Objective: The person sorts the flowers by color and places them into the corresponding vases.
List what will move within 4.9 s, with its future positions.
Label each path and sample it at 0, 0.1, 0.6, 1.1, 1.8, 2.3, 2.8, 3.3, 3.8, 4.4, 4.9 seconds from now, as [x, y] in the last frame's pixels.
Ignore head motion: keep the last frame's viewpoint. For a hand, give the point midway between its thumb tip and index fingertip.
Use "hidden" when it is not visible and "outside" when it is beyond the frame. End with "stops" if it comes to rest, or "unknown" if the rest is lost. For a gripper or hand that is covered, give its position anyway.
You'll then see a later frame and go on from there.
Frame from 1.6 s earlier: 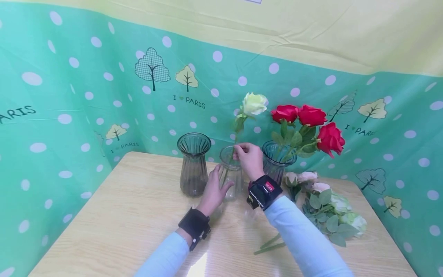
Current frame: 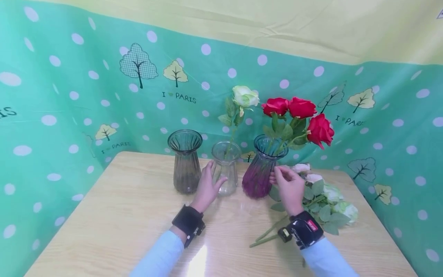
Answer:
white-green rose: [313, 203] [313, 203] [313, 203] [310, 201] [312, 203] [322, 185] [325, 174] [321, 163] [307, 153] [293, 142] [270, 133]
right hand: [274, 168] [284, 172] [306, 202] [301, 208] [307, 202] [313, 184] [316, 172] [304, 163] [292, 153] [272, 141] [253, 138]

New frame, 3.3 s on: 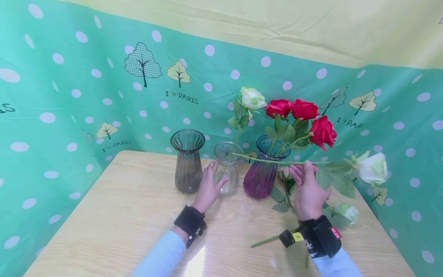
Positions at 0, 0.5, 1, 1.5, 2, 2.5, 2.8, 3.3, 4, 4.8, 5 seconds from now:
white-green rose: [324, 164] [310, 154] [296, 142] [273, 133] [255, 131] [244, 131] [241, 131] [242, 131] [248, 135] stops
right hand: [307, 164] [295, 154] [275, 142] [256, 138] [244, 138] [233, 141] [231, 141] [233, 142] [255, 145] [302, 188] [313, 202]

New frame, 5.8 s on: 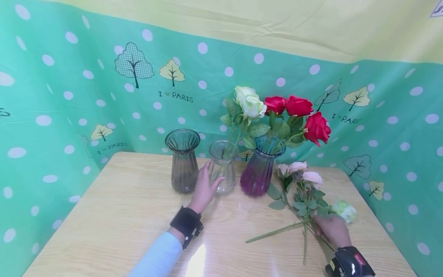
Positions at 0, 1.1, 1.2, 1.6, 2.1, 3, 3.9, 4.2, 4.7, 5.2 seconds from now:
white-green rose: [315, 219] [320, 205] [323, 201] [326, 181] [327, 169] [299, 142] [251, 136] [241, 136] [236, 129] [220, 122]
right hand: [315, 225] [317, 205] [319, 199] [323, 179] [319, 168] [281, 144] [243, 142] [235, 140] [227, 136] [225, 141]

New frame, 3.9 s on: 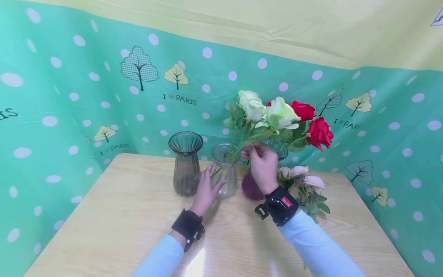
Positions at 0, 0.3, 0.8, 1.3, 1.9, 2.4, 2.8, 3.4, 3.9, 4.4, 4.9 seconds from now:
white-green rose: [256, 138] [246, 138] [240, 131] [225, 124] stops
left hand: [216, 173] [216, 173] [215, 174] [215, 175] [215, 174] [212, 174] [201, 172] [180, 169] stops
right hand: [246, 145] [238, 143] [230, 139] [228, 144] [261, 151] [307, 175] [318, 194] [296, 205] [293, 209] [301, 211] [292, 207]

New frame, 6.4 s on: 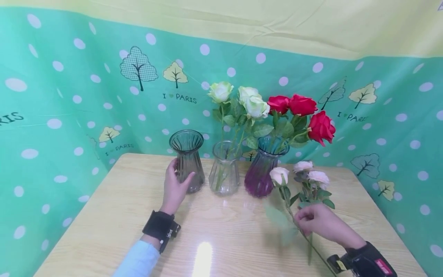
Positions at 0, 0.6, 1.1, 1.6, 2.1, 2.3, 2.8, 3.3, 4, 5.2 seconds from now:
single pale pink rose: [293, 217] [251, 205] [237, 185] [235, 157] [255, 126] [252, 119] [237, 119] [217, 129] [207, 140] [203, 138]
right hand: [293, 225] [253, 214] [236, 190] [232, 159] [248, 127] [248, 120] [230, 120] [210, 129] [199, 142] [229, 160]

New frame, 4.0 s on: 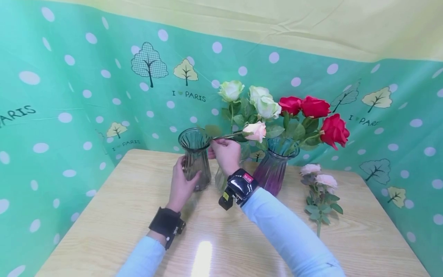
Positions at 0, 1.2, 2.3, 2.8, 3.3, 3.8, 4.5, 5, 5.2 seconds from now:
pink multi-bloom flower sprig: [320, 200] [320, 200] [320, 200] [320, 200] [315, 199] [314, 198] [317, 197] [333, 182] [336, 170]
right hand: [208, 141] [239, 161] [331, 218] [321, 210] [315, 205] [317, 200] [315, 196] [329, 179] [329, 166]

